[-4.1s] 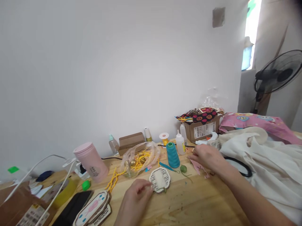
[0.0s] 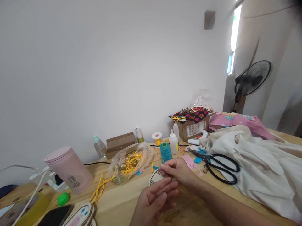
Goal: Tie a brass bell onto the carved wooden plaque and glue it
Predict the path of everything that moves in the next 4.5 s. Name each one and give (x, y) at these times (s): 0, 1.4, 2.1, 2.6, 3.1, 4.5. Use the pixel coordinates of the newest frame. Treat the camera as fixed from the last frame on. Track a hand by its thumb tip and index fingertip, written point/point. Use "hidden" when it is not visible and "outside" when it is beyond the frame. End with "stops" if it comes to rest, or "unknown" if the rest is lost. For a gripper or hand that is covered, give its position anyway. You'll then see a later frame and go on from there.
carved wooden plaque: (157, 180) (158, 185) stops
thin green cord: (159, 172) (156, 177) (157, 176) (154, 177) stops
left hand: (167, 193)/(170, 180) (150, 182)/(150, 180) (149, 182)/(149, 178) (148, 181)/(146, 179) (148, 182)/(148, 178) (143, 182)/(146, 176)
right hand: (160, 166)/(161, 175) (158, 171)/(156, 181) (158, 171)/(157, 182) (157, 174)/(156, 183) stops

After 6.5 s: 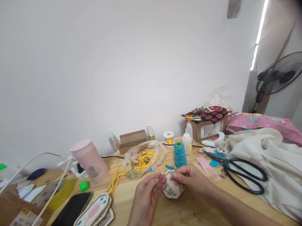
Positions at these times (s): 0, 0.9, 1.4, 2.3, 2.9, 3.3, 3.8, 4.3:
left hand: (159, 179)/(159, 174) (160, 177)/(160, 174) (160, 178)/(157, 172) (162, 177)/(156, 170) (160, 175)/(158, 172) (162, 176)/(159, 168) (146, 169)/(147, 165) (151, 175)/(147, 157)
right hand: (172, 174)/(170, 182) (172, 174)/(171, 183) (172, 175)/(171, 184) (171, 175)/(171, 184) (171, 175)/(171, 184) (172, 176)/(171, 185) (171, 176)/(171, 185) (171, 177)/(172, 189)

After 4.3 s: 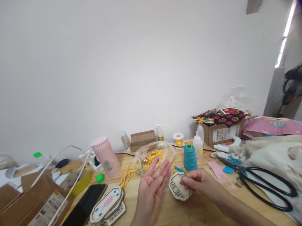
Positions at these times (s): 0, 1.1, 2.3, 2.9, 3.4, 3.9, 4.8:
left hand: (162, 174)/(157, 156) (144, 161)/(150, 156) (152, 150)/(151, 151) (153, 150)/(152, 151) (149, 153)/(154, 153) (159, 153)/(160, 156) (143, 138)/(142, 136)

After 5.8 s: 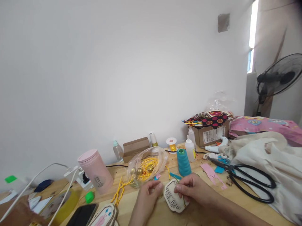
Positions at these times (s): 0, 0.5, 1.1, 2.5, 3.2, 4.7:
carved wooden plaque: (175, 196) (174, 202) (169, 201) (176, 192) stops
thin green cord: (176, 185) hidden hidden (170, 184) (169, 185) (172, 182)
left hand: (163, 183)/(163, 183) (174, 188)/(179, 186) (169, 184)/(176, 195) (167, 183)/(164, 172) (166, 182)/(166, 177) (163, 200)/(162, 186)
right hand: (175, 186)/(179, 200) (169, 194)/(174, 204) (168, 189)/(170, 202) (172, 187)/(171, 195) (172, 185)/(169, 190) (175, 182)/(172, 187)

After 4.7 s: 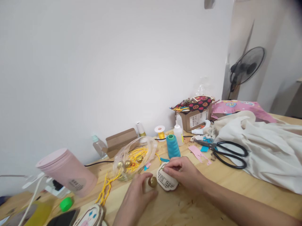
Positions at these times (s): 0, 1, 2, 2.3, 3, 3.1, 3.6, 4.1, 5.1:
brass bell: (153, 182) (152, 182) hidden hidden hidden hidden hidden (147, 186) (158, 177)
left hand: (154, 189)/(152, 175) (161, 180)/(158, 168) (161, 172)/(162, 173) (160, 172)/(161, 177) (159, 172)/(161, 172) (159, 172)/(160, 172) (160, 172)/(160, 178) (155, 188)/(152, 176) (156, 170)/(163, 172)
right hand: (166, 168)/(163, 174) (164, 174)/(162, 175) (162, 176)/(160, 174) (162, 176)/(161, 176) (163, 180)/(156, 179) (163, 180)/(157, 182) (163, 174)/(160, 178) (164, 170)/(163, 175) (163, 170)/(161, 175)

